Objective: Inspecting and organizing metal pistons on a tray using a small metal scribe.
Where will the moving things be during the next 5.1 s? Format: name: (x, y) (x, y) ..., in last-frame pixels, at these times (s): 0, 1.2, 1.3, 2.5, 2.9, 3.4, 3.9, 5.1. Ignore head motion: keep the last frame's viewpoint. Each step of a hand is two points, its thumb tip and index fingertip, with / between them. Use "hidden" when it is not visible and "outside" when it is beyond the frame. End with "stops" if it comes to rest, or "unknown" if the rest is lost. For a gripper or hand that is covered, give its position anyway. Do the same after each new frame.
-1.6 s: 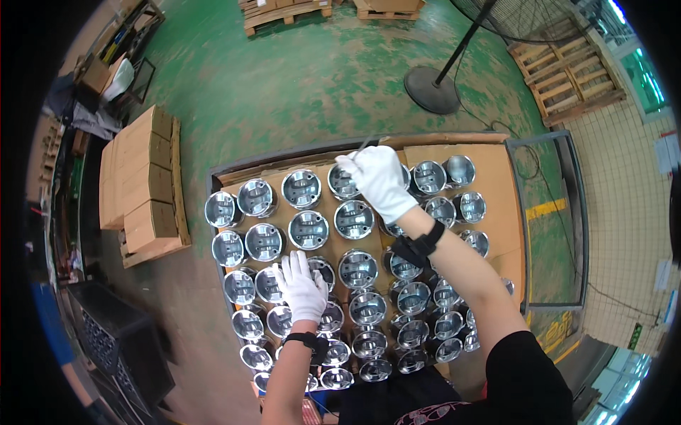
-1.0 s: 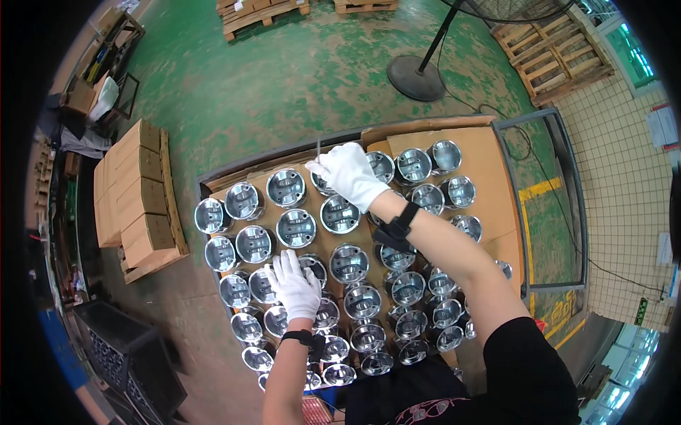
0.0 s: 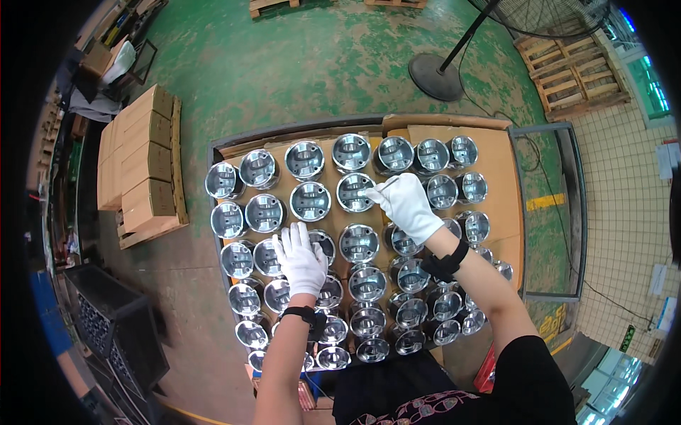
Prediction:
thin metal scribe: (383, 187) (571, 184) (572, 190) (387, 197) (402, 230) (362, 227) (403, 248) (372, 273)
left hand: (317, 247)/(299, 223) (323, 263)/(302, 244) (330, 273)/(308, 253) (343, 334)/(323, 322) stops
right hand: (367, 192)/(386, 199) (530, 195)/(509, 193) (528, 214)/(507, 215) (371, 213)/(379, 213) (382, 242)/(384, 239) (347, 240)/(357, 241) (391, 255)/(388, 252) (354, 288)/(364, 284)

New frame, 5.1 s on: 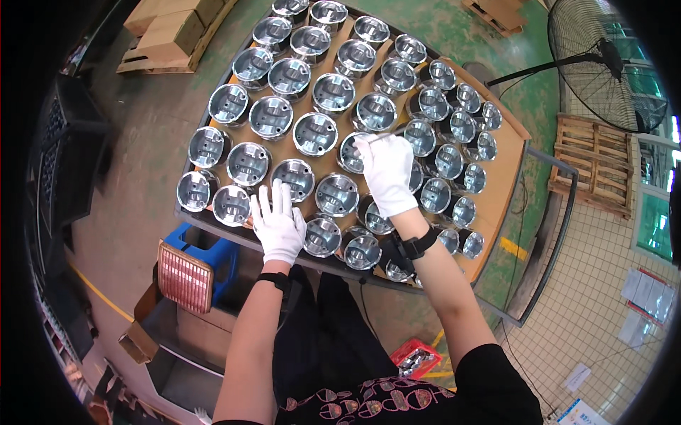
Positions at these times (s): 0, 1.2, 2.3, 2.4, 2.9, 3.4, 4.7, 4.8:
thin metal scribe: (379, 138) (390, 193) (370, 200) (368, 198) (443, 172) (466, 306) (346, 268) (341, 263)
right hand: (353, 141)/(361, 149) (367, 189)/(370, 191) (338, 199)/(340, 196) (337, 198)/(340, 196) (428, 165)/(413, 163) (437, 295)/(430, 286) (320, 251)/(324, 251) (316, 246)/(318, 245)

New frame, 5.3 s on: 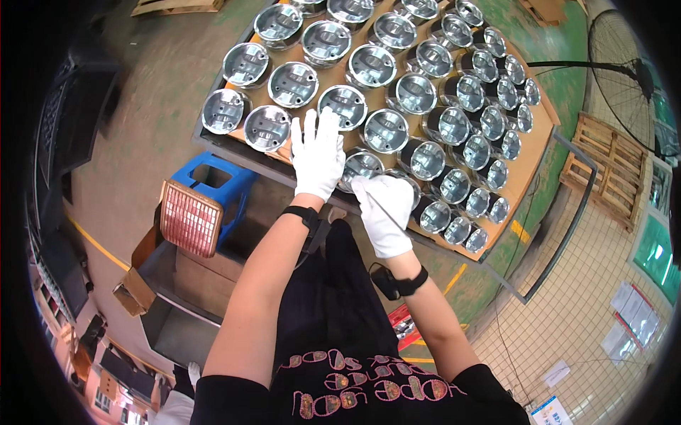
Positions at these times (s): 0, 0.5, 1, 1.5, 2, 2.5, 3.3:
thin metal scribe: (380, 207) (456, 233) (438, 220) (420, 235) (405, 227) (461, 202) (457, 185)
right hand: (356, 186)/(361, 186) (441, 211)/(439, 211) (422, 200)/(424, 202) (410, 220)/(413, 222) (389, 206)/(392, 207) (445, 183)/(444, 186) (438, 166)/(436, 169)

